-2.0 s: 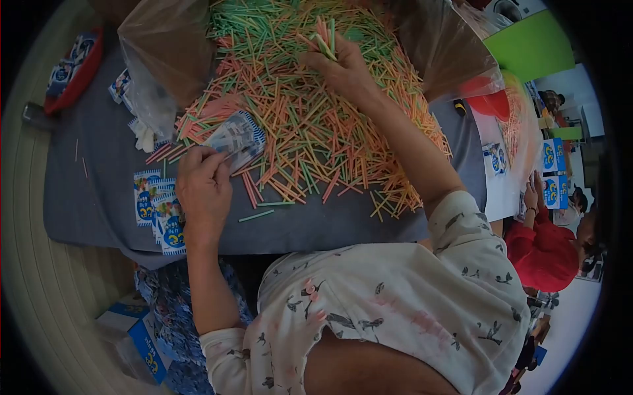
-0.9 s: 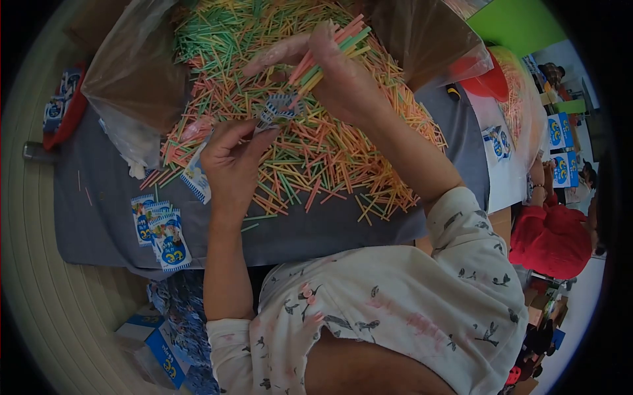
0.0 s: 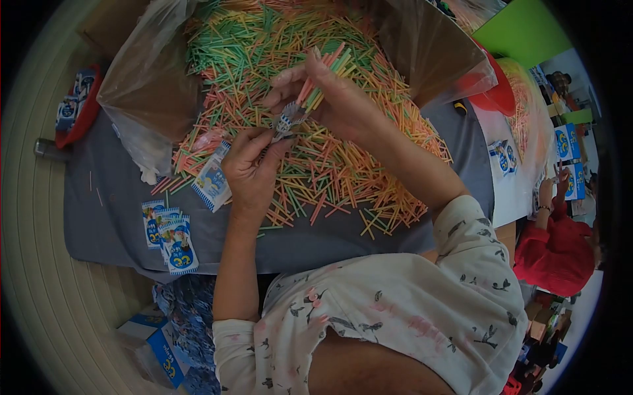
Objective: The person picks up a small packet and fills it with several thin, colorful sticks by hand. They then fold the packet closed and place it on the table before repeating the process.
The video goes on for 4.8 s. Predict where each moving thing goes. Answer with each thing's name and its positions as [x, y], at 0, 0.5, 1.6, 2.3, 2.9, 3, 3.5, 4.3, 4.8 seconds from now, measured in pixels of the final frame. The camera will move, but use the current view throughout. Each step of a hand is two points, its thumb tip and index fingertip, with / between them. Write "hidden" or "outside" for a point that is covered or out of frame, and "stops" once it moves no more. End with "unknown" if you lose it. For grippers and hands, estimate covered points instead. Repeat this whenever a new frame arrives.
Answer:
blue and white candy packet: [285, 122] hidden [274, 117] [199, 239] [196, 246] [189, 241] [182, 241] stops
blue and white candy packet: [214, 178] [214, 178] [214, 178] [214, 178] [214, 178] [214, 178] [214, 178] [219, 167] [223, 165]
bunch of pink, yellow and green sticks: [322, 79] [304, 116] hidden hidden hidden hidden hidden hidden hidden
left hand: [287, 145]/[280, 133] [286, 145]/[281, 137] [281, 139]/[276, 123] [192, 250]/[188, 249] [183, 244]/[178, 236] [178, 237]/[172, 230] [196, 223]/[188, 214] [224, 187]/[220, 177] [223, 183]/[220, 172]
right hand: [312, 54]/[272, 93] [270, 133]/[265, 128] [266, 87]/[241, 74] [263, 184]/[257, 181] [183, 238]/[166, 232] [182, 237]/[167, 233] [322, 57]/[315, 51] [336, 28]/[325, 15] [332, 37]/[322, 17]

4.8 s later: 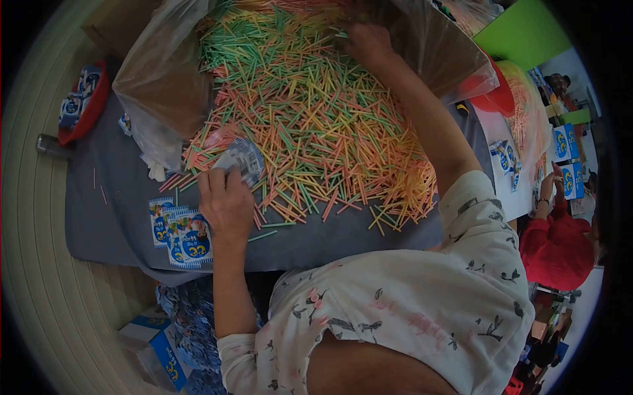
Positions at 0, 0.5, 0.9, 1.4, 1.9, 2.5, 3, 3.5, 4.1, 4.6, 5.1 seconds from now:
blue and white candy packet: [237, 161] [236, 165] [232, 165] [252, 146] [270, 140] [281, 135] [276, 135] [290, 128] [223, 200] [196, 231] [197, 236]
blue and white candy packet: hidden hidden hidden hidden [225, 176] [225, 176] [225, 176] [225, 176] [225, 176] [225, 176] [235, 165]
bunch of green sticks: [343, 37] [371, 26] [342, 38] [286, 100] [291, 110] [326, 94] [297, 106] hidden hidden hidden hidden
left hand: [236, 179]/[234, 168] [235, 180]/[231, 173] [232, 186]/[228, 180] [259, 158]/[251, 152] [272, 152]/[266, 142] [274, 158]/[272, 146] [275, 159]/[269, 145] [290, 143]/[278, 118] [230, 215]/[220, 194] [194, 227]/[181, 202] [240, 189]/[238, 176]
right hand: [342, 40]/[333, 20] [366, 13]/[354, 8] [324, 31]/[303, 35] [273, 65]/[240, 96] [282, 79]/[258, 113] [323, 69]/[280, 94] [276, 88]/[253, 113] [275, 88]/[237, 100] [316, 50]/[313, 48] [337, 42]/[333, 36] [334, 46]/[330, 32]

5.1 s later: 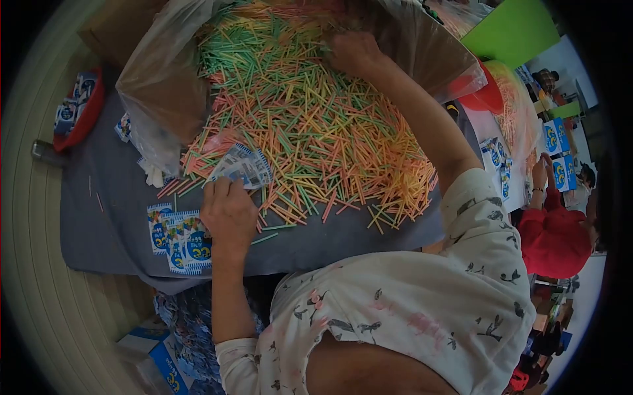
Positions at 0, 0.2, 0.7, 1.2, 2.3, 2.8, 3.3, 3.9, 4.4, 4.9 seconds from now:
blue and white candy packet: [236, 168] [237, 163] [235, 168] [268, 140] [243, 234] [281, 245] [266, 247] [261, 247] [260, 239] [264, 251]
bunch of green sticks with one pink: hidden [329, 43] [358, 37] [294, 102] hidden [286, 248] hidden hidden hidden [267, 252]
left hand: [241, 192]/[239, 179] [242, 185]/[242, 176] [228, 186]/[226, 183] [272, 159]/[266, 152] [246, 237]/[237, 221] [272, 236]/[260, 221] [256, 253]/[257, 228] [262, 255]/[260, 235] [255, 247]/[253, 229] [262, 252]/[256, 233]
right hand: [328, 51]/[324, 38] [318, 50]/[322, 37] [350, 20]/[328, 33] [278, 82]/[241, 124] [317, 105]/[302, 89] [299, 229]/[276, 230] [289, 256]/[281, 251] [291, 248]/[287, 241] [281, 226]/[274, 221] [335, 141]/[322, 126]

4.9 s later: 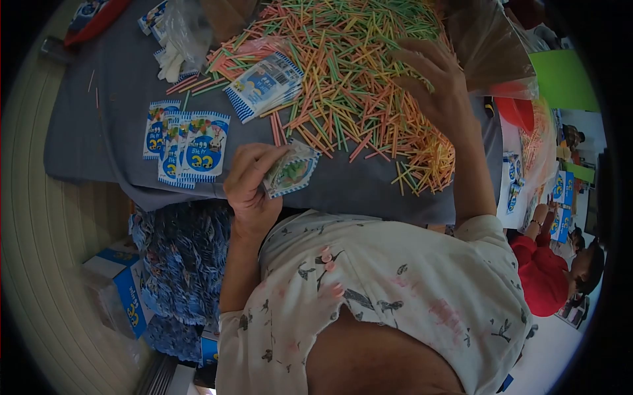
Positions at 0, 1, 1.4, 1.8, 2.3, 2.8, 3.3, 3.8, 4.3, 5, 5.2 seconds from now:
blue and white candy packet: [290, 170] [240, 166] [218, 158] [214, 150] stops
blue and white candy packet: [263, 86] [263, 86] [263, 86] [271, 78] [274, 75] [276, 73] [272, 74] [270, 76] [296, 69] [338, 74] [306, 101]
bunch of mostly yellow sticks: hidden hidden hidden hidden hidden hidden outside outside [435, 17] [345, 65] hidden
left hand: [281, 173]/[285, 147] [246, 188]/[238, 175] [210, 177]/[194, 147] [278, 102]/[269, 77] [285, 93]/[273, 70] [278, 85]/[276, 59] [277, 91]/[273, 72] [277, 95]/[278, 80] [304, 83]/[298, 74] [333, 99]/[328, 79] [336, 109]/[336, 94]
right hand: [403, 77]/[397, 56] [415, 63]/[412, 55] [436, 58]/[434, 49] [438, 35]/[427, 17] outside outside outside outside outside [398, 11]/outside [338, 79]/[311, 77]

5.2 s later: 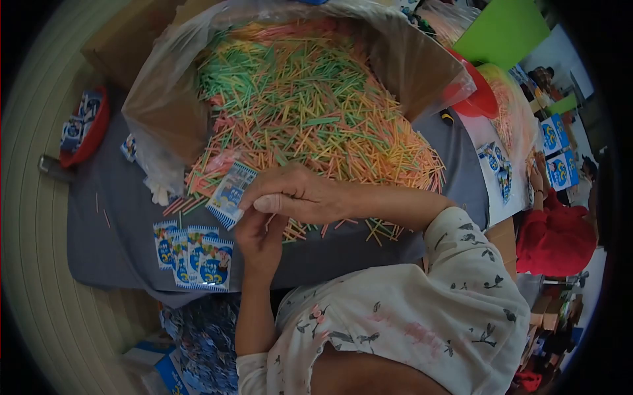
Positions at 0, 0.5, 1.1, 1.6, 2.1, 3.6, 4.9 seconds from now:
blue and white candy packet: [259, 210] [214, 252] [208, 262] stops
blue and white candy packet: [231, 194] [231, 194] [234, 183] [240, 185] [237, 188] [284, 177] [224, 260]
bunch of pink and orange sticks: hidden hidden hidden [307, 49] [288, 139] [283, 169] hidden
left hand: [284, 208]/[279, 197] [221, 240]/[209, 231] [245, 200]/[239, 190] [233, 202]/[233, 196] [241, 205]/[236, 200] [294, 194]/[280, 180] [234, 270]/[223, 263]
right hand: [262, 202]/[249, 200] [289, 40]/[285, 37] [276, 38]/[278, 33] [283, 56]/[281, 60] [273, 130]/[235, 147] [309, 86]/[293, 56] [257, 260]/[229, 245]

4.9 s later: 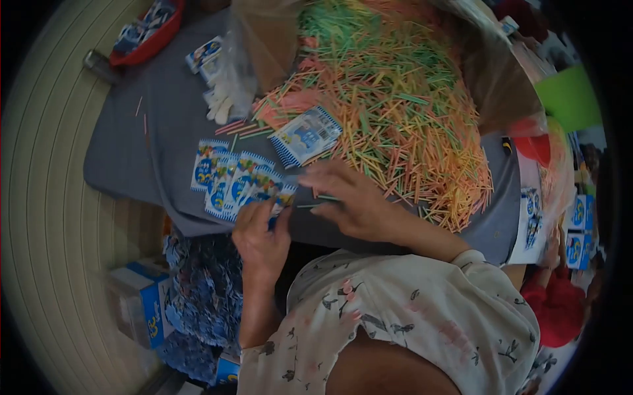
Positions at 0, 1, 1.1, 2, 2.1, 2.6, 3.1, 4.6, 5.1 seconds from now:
blue and white candy packet: [274, 197] [255, 199] stops
blue and white candy packet: [305, 136] [317, 126] [316, 127] [313, 123] stops
bunch of yellow sticks: hidden hidden hidden hidden hidden hidden hidden [334, 61] [337, 75]
left hand: [283, 211]/[275, 200] [317, 152]/[312, 134] [315, 150]/[311, 134] [321, 140]/[310, 140] [318, 140]/[308, 140] [317, 140]/[308, 126] [306, 142]/[306, 142] [313, 141]/[309, 134] [314, 146]/[309, 145]
right hand: [319, 207]/[303, 179] [422, 62]/[413, 49] [426, 58]/[419, 42] outside outside outside outside [346, 65]/[347, 60] [360, 75]/[348, 66]

